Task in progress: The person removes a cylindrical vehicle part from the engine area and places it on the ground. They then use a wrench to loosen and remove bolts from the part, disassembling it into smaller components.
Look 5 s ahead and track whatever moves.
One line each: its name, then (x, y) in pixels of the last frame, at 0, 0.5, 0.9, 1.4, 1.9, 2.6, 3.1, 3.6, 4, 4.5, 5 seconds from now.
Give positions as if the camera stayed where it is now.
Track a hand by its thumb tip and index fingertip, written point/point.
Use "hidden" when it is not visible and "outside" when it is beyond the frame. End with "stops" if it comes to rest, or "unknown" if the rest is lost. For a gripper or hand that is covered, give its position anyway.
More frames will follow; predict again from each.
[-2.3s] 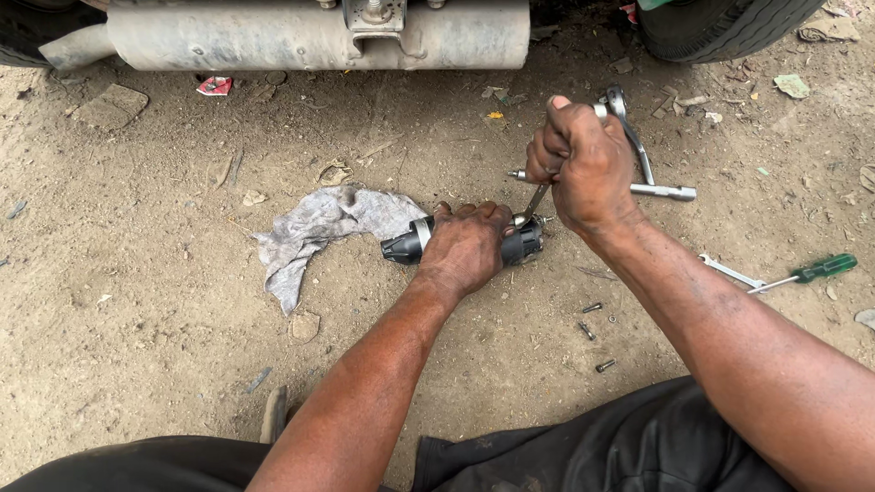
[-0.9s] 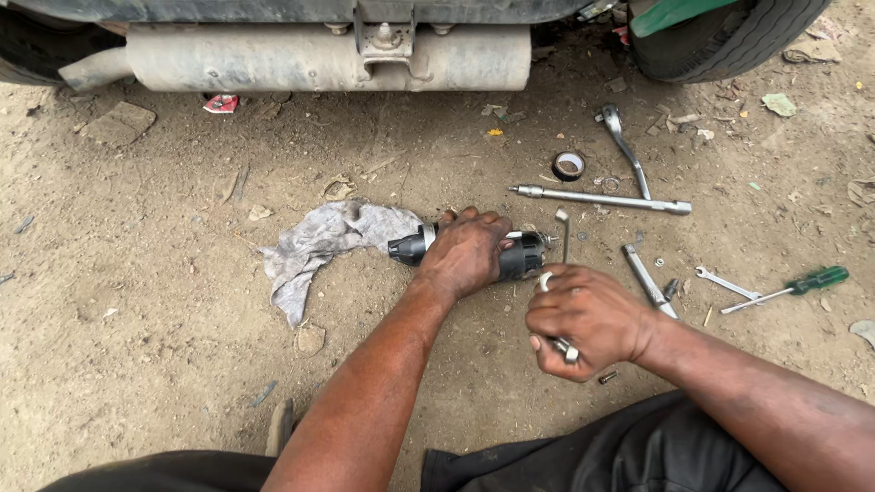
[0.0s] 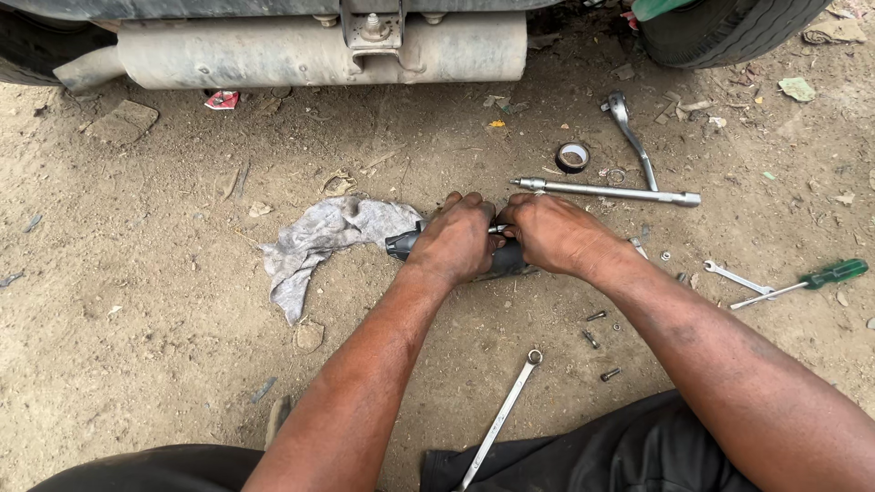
black cylindrical starter motor body: (503, 256) (501, 252) (510, 245) (518, 235) (499, 244) (497, 260) stops
small open-end wrench: (738, 279) (738, 279) (738, 279) (732, 279) (586, 193) (479, 203) (471, 201) (469, 209) (466, 206) (496, 200) (467, 213)
short silver socket bit: (498, 228) (498, 227) (499, 226) (523, 258) (461, 371) stops
left hand: (493, 250)/(485, 228) (478, 250)/(480, 225) (486, 250)/(486, 225) (514, 276)/(514, 260) (467, 283)/(456, 209) (458, 294)/(475, 214) (460, 294)/(472, 222) (461, 294)/(473, 222) (460, 294)/(472, 221) (456, 294)/(476, 232) (454, 292)/(472, 220)
right hand: (531, 244)/(512, 228) (527, 243)/(506, 219) (625, 225)/(625, 220) (708, 267)/(719, 255) (596, 199)/(602, 199) (494, 181)/(490, 191) (482, 180)/(480, 197) (480, 194)/(479, 210) (479, 194)/(478, 208) (506, 203)/(492, 205) (485, 181)/(472, 199)

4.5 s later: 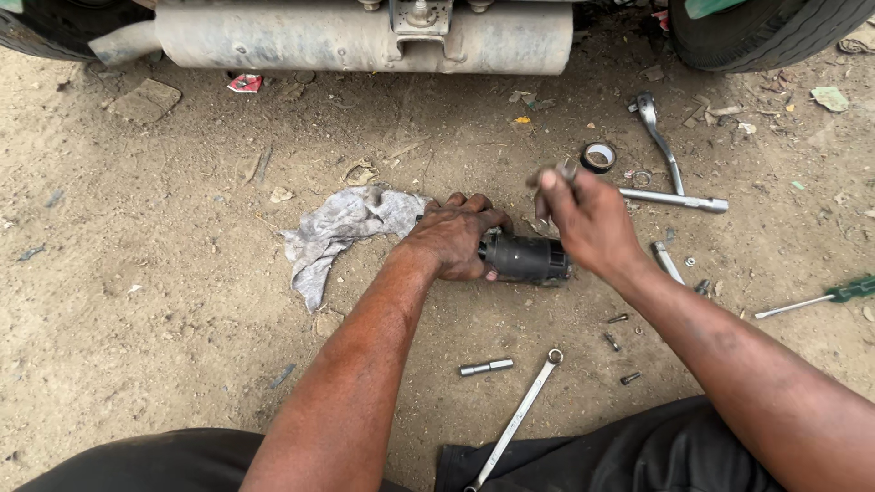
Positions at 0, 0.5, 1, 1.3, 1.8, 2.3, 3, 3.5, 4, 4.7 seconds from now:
small open-end wrench: (554, 194) (516, 207) (537, 184) (514, 209) (470, 309) hidden hidden hidden hidden hidden
left hand: (483, 290)/(506, 230) (481, 288)/(502, 217) (484, 294)/(504, 222) (480, 287)/(492, 209) (485, 278)/(494, 207) stops
right hand: (541, 201)/(525, 203) (518, 178)/(504, 196) (530, 191)/(523, 203) (521, 182)/(511, 205) (458, 321)/(463, 313) (503, 240)/(506, 226) (511, 234)/(515, 224) (514, 240)/(518, 226) (509, 241)/(516, 222) (507, 240)/(516, 221)

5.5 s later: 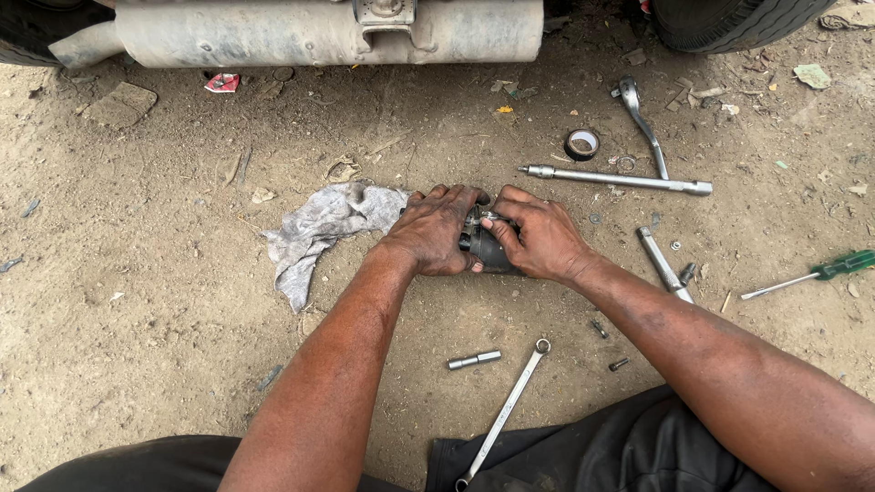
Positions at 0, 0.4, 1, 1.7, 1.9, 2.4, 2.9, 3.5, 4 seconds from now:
black cylindrical starter motor body: (492, 250) (491, 253) (497, 253) (513, 251) (497, 250) stops
small dark bolt: (488, 215) (489, 217) (488, 213) (581, 314) stops
left hand: (476, 280)/(478, 196) (476, 280)/(477, 198) (475, 281)/(478, 199) (470, 290)/(475, 194) (446, 277)/(470, 195) (439, 254)/(463, 209) (439, 259)/(463, 207) (440, 261)/(451, 213) (431, 261)/(447, 215)
right hand: (489, 229)/(499, 219) (487, 233)/(494, 220) (482, 227)/(492, 216) (567, 275)/(564, 228) (501, 294)/(513, 211) (495, 291)/(501, 224) (496, 292)/(499, 225) (494, 289)/(501, 226) (492, 286)/(505, 222)

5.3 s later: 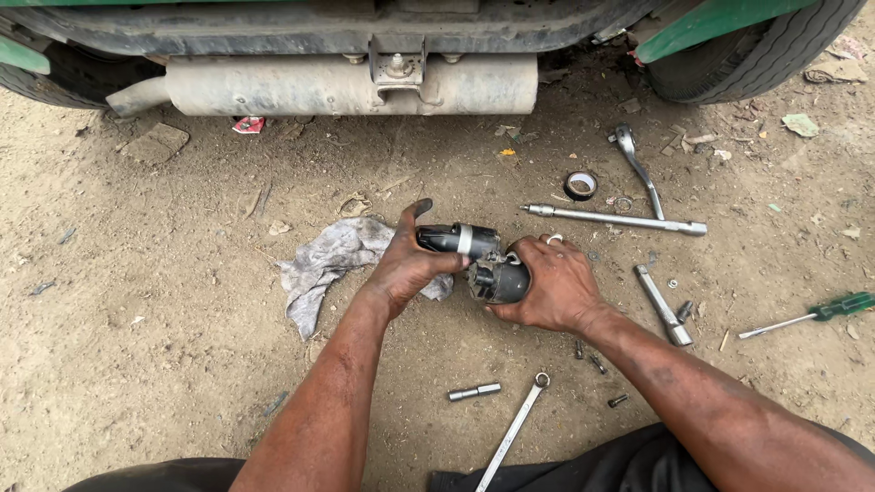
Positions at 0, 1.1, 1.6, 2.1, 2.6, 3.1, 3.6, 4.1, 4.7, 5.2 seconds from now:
black cylindrical starter motor body: (506, 282) (498, 294) (520, 316) (518, 308) (520, 301) (512, 305) (504, 316) (507, 306) stops
starter motor nose housing: (459, 241) (435, 211) (380, 249) (377, 250) (367, 278) (353, 254) stops
metal pinion gear assembly: hidden (484, 250) (513, 296) (515, 284) (518, 263) (499, 267) (386, 202) (437, 203) (509, 234) (515, 247)
left hand: (462, 271)/(428, 210) (430, 186)/(419, 167) (404, 238)/(365, 206) (367, 199)/(369, 208) (387, 244)/(362, 227) (502, 210)/(496, 225) (360, 178)/(374, 177) (473, 227)/(428, 185) (508, 207)/(503, 204) (492, 208)/(500, 198)
right hand: (494, 318)/(518, 258) (488, 333)/(494, 278) (515, 361)/(504, 292) (514, 354)/(510, 284) (512, 340)/(507, 281) (500, 342)/(502, 296) (512, 355)/(492, 278) (520, 297)/(523, 267) (527, 235)/(508, 230) (514, 273)/(525, 219)

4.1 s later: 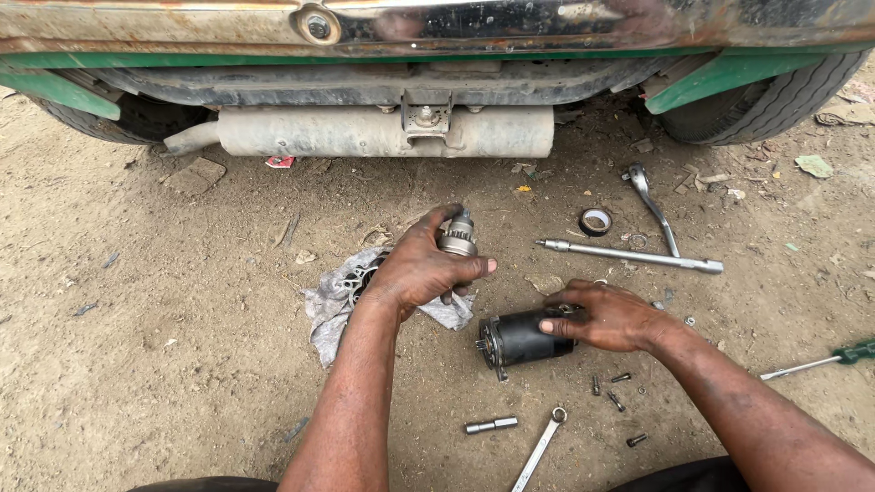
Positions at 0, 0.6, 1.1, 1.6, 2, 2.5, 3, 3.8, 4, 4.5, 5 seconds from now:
metal pinion gear assembly: (458, 236) (531, 267) (537, 280) (536, 282) (544, 290) (551, 294) (550, 300) (543, 303) (536, 280) (542, 286) (542, 287)
left hand: (493, 261)/(449, 219) (527, 242)/(522, 239) (512, 242)/(520, 232) (509, 246)/(522, 229) (524, 255)/(534, 235) (518, 254)/(531, 225) (523, 256)/(527, 237) (516, 261)/(521, 242) (504, 256)/(513, 228) (507, 256)/(518, 229) (518, 256)/(524, 228)
right hand: (540, 329)/(543, 298) (547, 269)/(528, 262) (533, 306)/(544, 253) (528, 313)/(534, 269) (531, 312)/(540, 259) (531, 322)/(536, 272) (530, 325)/(532, 281) (524, 338)/(528, 275) (542, 324)/(550, 244) (526, 321)/(536, 268) (552, 271)/(540, 261)

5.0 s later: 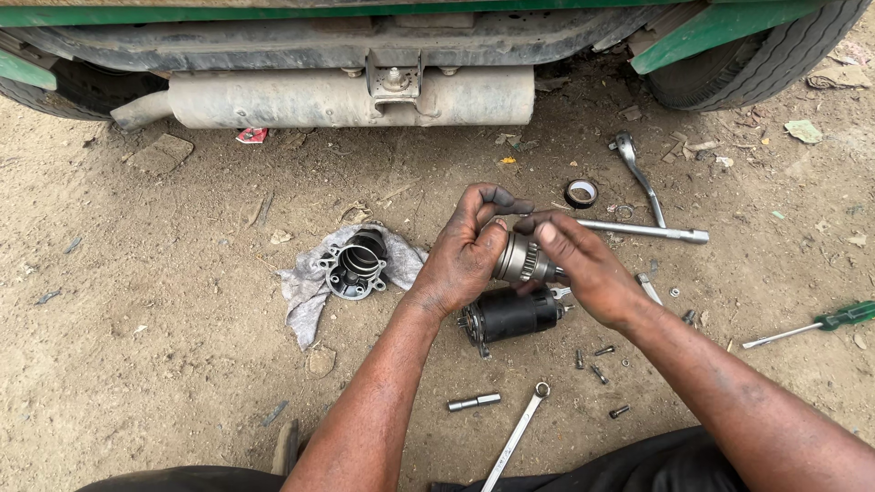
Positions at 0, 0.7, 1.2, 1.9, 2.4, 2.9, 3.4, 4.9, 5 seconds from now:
black cylindrical starter motor body: (511, 316) (511, 316) (511, 316) (498, 319) (442, 276) (414, 253) (425, 245) (426, 310) (424, 310)
metal pinion gear assembly: (522, 260) (497, 240) (293, 251) (297, 268) (300, 282) stops
short silver socket bit: (474, 402) (474, 402) (474, 402) (474, 402) (474, 402) (463, 403) (513, 255) (507, 285) (508, 285)
left hand: (500, 229)/(507, 199) (485, 219)/(483, 189) (287, 241)/(287, 237) (361, 220)/(347, 199) (462, 263)/(467, 254) (425, 230)/(423, 236) (437, 231)/(452, 235) (500, 303)/(493, 277) (497, 305)/(491, 281)
right hand: (536, 244)/(524, 235) (521, 285)/(541, 223) (532, 308)/(510, 260) (504, 363)/(483, 292) (493, 268)/(492, 238) (476, 409)/(478, 391) (528, 274)/(516, 264) (526, 287)/(507, 254) (523, 284)/(507, 249)

